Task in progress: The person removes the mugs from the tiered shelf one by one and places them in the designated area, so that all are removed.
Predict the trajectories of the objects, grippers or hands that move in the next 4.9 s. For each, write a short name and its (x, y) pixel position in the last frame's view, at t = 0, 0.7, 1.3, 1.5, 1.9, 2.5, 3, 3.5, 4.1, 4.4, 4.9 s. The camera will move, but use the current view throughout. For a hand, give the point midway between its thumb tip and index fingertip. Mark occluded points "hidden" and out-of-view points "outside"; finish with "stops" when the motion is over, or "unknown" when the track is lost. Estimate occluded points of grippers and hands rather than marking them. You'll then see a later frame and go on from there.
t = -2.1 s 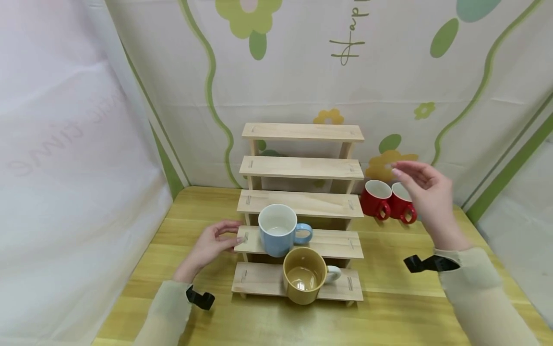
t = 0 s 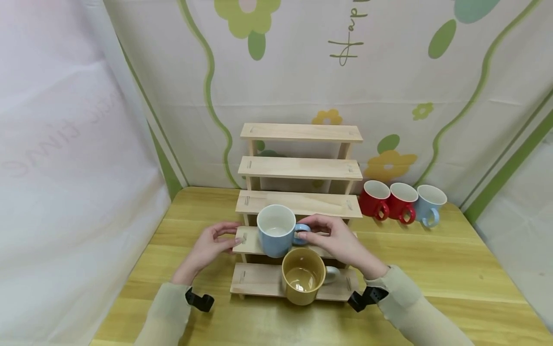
light blue mug: (276, 231) (276, 231) (277, 230) (277, 231) (277, 229) (281, 226) (285, 223) (293, 219) (309, 214) (322, 205) (342, 195)
right hand: (299, 233) (300, 232) (300, 231) (301, 232) (301, 231) (305, 229) (310, 225) (317, 223) (336, 221) (350, 214) (372, 206)

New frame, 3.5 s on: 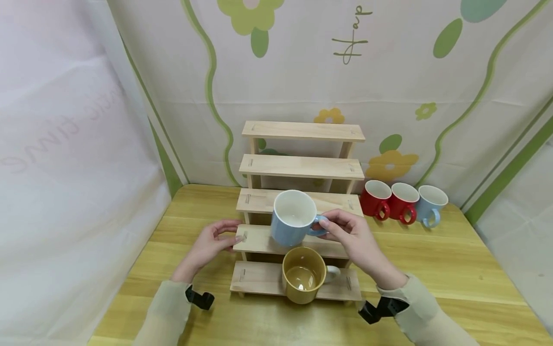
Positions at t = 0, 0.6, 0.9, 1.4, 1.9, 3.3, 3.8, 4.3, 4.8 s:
light blue mug: (294, 218) (310, 213) (323, 204) (344, 195) (365, 190) (423, 178) (424, 188) (411, 206) (399, 225)
right hand: (319, 223) (337, 221) (352, 214) (374, 206) (396, 202) (455, 195) (453, 205) (436, 225) (417, 240)

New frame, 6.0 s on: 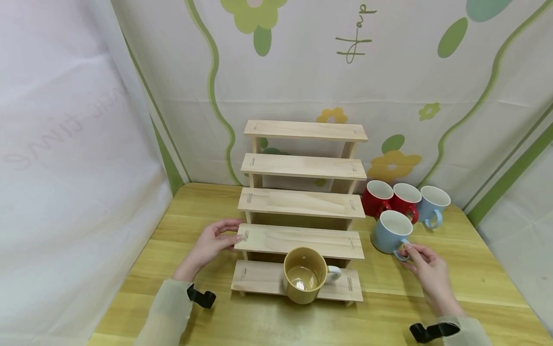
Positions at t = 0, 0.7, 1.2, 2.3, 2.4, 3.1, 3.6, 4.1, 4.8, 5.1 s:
right hand: (408, 247) (406, 246) (404, 246) (427, 220) (422, 220) (352, 255) (335, 270) (332, 272) (330, 275) (330, 278)

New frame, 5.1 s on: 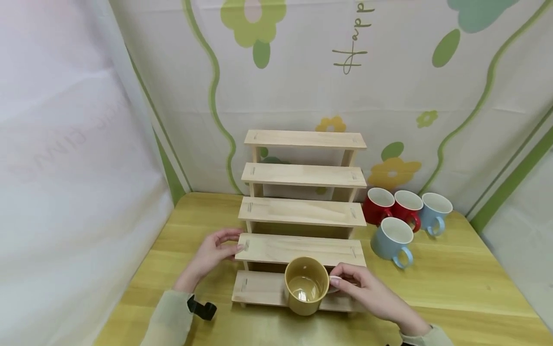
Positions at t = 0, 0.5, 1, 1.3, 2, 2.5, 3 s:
yellow mug with white handle: (307, 285) (307, 285) (331, 272) (367, 253) (439, 221) (449, 224) hidden
right hand: (332, 286) (334, 293) (364, 283) (405, 270) (475, 250) (481, 251) unknown

